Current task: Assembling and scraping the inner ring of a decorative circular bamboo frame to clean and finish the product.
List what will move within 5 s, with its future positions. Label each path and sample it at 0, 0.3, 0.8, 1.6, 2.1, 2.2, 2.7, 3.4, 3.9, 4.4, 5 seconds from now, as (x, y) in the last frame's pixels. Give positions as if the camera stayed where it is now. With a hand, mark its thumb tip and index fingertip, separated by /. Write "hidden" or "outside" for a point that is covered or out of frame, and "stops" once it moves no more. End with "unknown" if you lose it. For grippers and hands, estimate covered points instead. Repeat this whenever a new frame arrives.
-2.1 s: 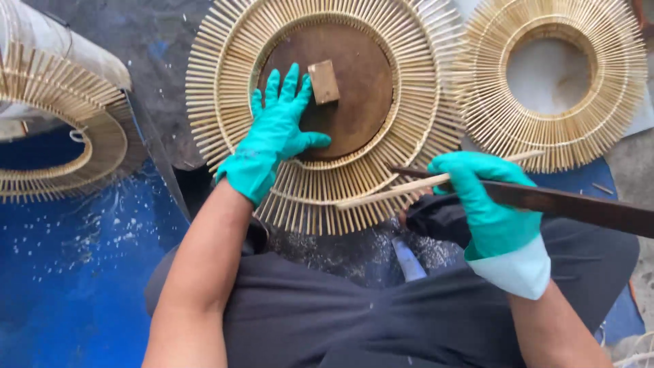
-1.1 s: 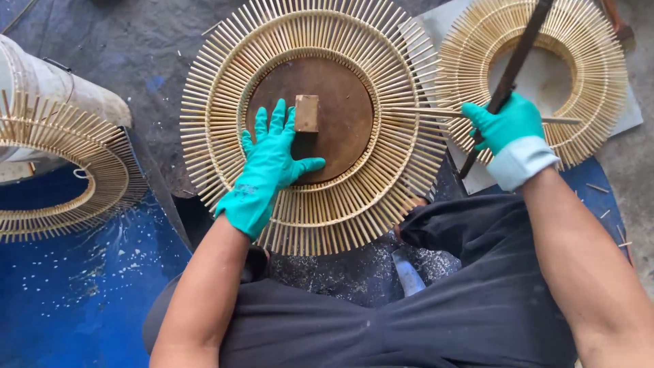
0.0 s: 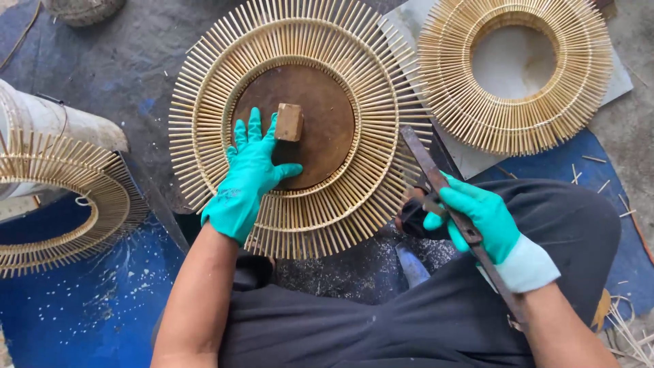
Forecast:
thin bamboo stick: (437, 209) (439, 201) (445, 134) (439, 198) (425, 224) (420, 236) (424, 235) (460, 128) (448, 117) (434, 195) (435, 206)
long dark metal file: (462, 223) (470, 225) (486, 122) (470, 221) (454, 246) (452, 250) (453, 245) (503, 110) (454, 96) (458, 215) (458, 212)
left hand: (299, 175)/(278, 115) (294, 176)/(279, 116) (306, 171)/(269, 117) (302, 173)/(265, 116) (297, 171)/(269, 116) (297, 172)/(271, 117) (303, 172)/(268, 117) (304, 166)/(264, 117) (303, 175)/(267, 114) (301, 173)/(267, 113) (303, 167)/(261, 113)
right hand: (451, 188)/(436, 175) (454, 191)/(437, 176) (453, 139)/(491, 85) (456, 185)/(447, 159) (445, 216)/(434, 197) (442, 216)/(431, 196) (440, 210)/(430, 190) (467, 135)/(515, 74) (433, 122)/(462, 67) (452, 184)/(440, 171) (443, 190)/(430, 182)

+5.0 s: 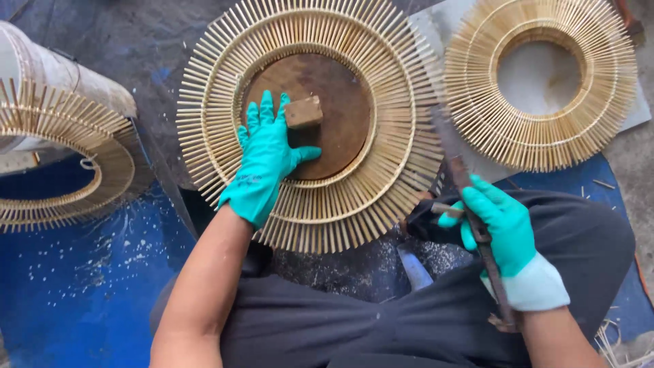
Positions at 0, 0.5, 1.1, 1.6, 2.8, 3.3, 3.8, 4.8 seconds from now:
large round bamboo frame with wooden center disc: (308, 117) (306, 118) (303, 116) (309, 117) (301, 110) (300, 108) (299, 107) (314, 105)
thin bamboo stick: (452, 212) (439, 260) (431, 234) (418, 227) (487, 120) (455, 134) (451, 215) (517, 137)
long dark metal file: (474, 220) (466, 261) (456, 240) (443, 230) (515, 84) (482, 153) (474, 217) (585, 93)
left hand: (318, 156)/(282, 94) (320, 154)/(280, 96) (315, 155)/(278, 95) (307, 153)/(277, 92) (318, 158)/(276, 102) (316, 160)/(279, 101) (315, 159)/(278, 100) (331, 168)/(297, 123)
right hand: (462, 196)/(449, 186) (453, 231)/(441, 216) (453, 206)/(441, 193) (439, 206)/(436, 183) (472, 117)/(497, 81) (474, 138)/(479, 110) (470, 207)/(484, 176) (521, 128)/(524, 126)

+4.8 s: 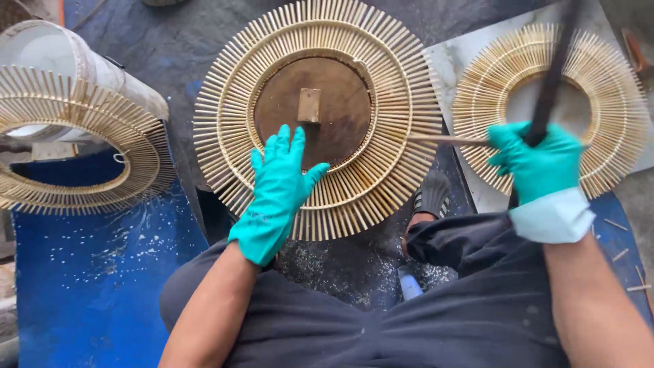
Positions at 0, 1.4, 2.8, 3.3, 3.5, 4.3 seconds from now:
thin bamboo stick: (490, 142) (452, 129) (453, 144) (444, 162) (386, 192) (398, 187)
long dark metal file: (546, 102) (454, 107) (456, 121) (495, 177) (468, 209) (474, 203)
left hand: (326, 171)/(297, 130) (319, 168)/(283, 118) (310, 166)/(282, 123) (317, 162)/(281, 119) (318, 162)/(281, 118) (315, 168)/(290, 120)
right hand: (492, 134)/(497, 133) (443, 121)/(451, 130) (445, 136)/(452, 149) (458, 153)/(443, 146) (403, 183)/(394, 173) (410, 192)/(392, 175)

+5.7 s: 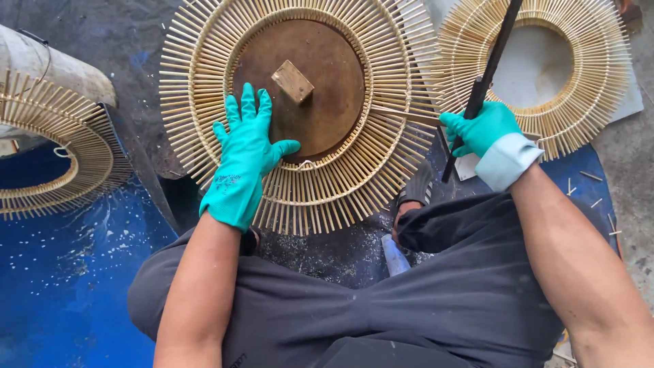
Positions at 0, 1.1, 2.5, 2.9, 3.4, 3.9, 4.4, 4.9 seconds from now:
large round bamboo frame with wooden center disc: (298, 90) (296, 95) (291, 102) (287, 97) (287, 98) (287, 98) (281, 98) (287, 102)
thin bamboo stick: (455, 123) (455, 111) (459, 106) (464, 86) (449, 94) (448, 111) (403, 123) (411, 131)
long dark metal file: (483, 87) (481, 78) (482, 70) (492, 53) (467, 60) (469, 72) (487, 109) (494, 119)
right hand: (444, 116)/(449, 124) (444, 106)/(449, 113) (448, 98)/(454, 108) (453, 77)/(459, 86) (436, 91)/(445, 99) (439, 102)/(446, 111) (413, 112)/(409, 111) (419, 117)/(416, 111)

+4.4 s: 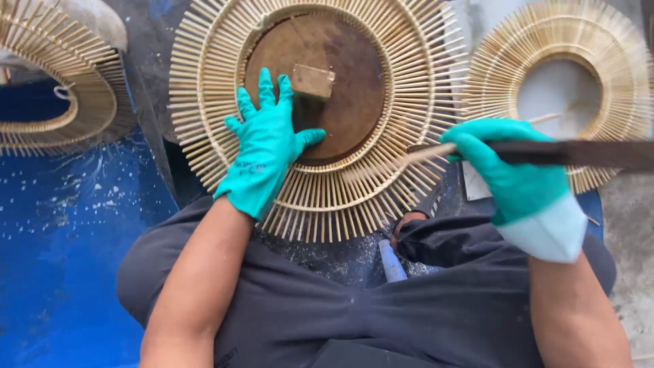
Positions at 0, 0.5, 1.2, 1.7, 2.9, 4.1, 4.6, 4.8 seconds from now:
thin bamboo stick: (452, 147) (457, 157) (484, 118) (477, 129) (437, 164) (492, 132) (475, 138) (492, 133)
long dark metal file: (552, 153) (556, 165) (529, 85) (514, 99) (530, 163) (539, 101) (515, 106) (542, 105)
left hand: (323, 137)/(283, 74) (317, 140)/(287, 73) (317, 144)/(276, 79) (309, 143)/(279, 75) (311, 133)/(277, 68) (317, 139)/(274, 76) (311, 137)/(279, 71) (302, 135)/(287, 85)
right hand: (467, 138)/(460, 135) (471, 144)/(467, 137) (483, 109)/(486, 115) (471, 120)/(470, 127) (447, 138)/(440, 133) (483, 121)/(487, 131) (465, 129)/(469, 138) (486, 123)/(488, 136)

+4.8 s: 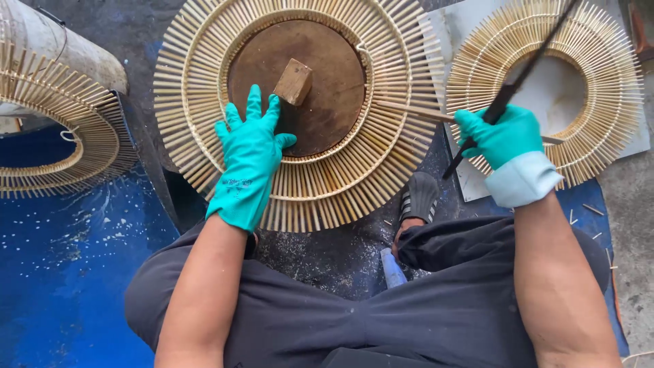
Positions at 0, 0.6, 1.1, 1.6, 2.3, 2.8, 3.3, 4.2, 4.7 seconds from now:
large round bamboo frame with wooden center disc: (297, 89) (305, 87) (305, 91) (315, 95) (316, 89) (311, 93) (306, 89) (310, 99) (310, 97)
thin bamboo stick: (468, 122) (462, 129) (473, 139) (438, 166) (408, 182) (469, 146) (461, 139) stops
long dark metal file: (509, 90) (497, 96) (530, 145) (539, 174) (517, 195) (553, 156) (501, 110) (506, 107) (499, 108)
left hand: (293, 142)/(275, 98) (312, 142)/(271, 90) (314, 146)/(273, 93) (316, 149)/(284, 88) (314, 144)/(286, 83) (306, 145)/(279, 90) (310, 152)/(273, 91) (311, 155)/(275, 95) (308, 157)/(275, 94)
right hand: (461, 113)/(465, 124) (452, 122)/(456, 131) (470, 125)/(462, 121) (448, 146)/(442, 141) (419, 175)/(418, 163) (488, 138)/(482, 139) (451, 130)/(455, 140) (462, 125)/(464, 133) (456, 130)/(460, 136)

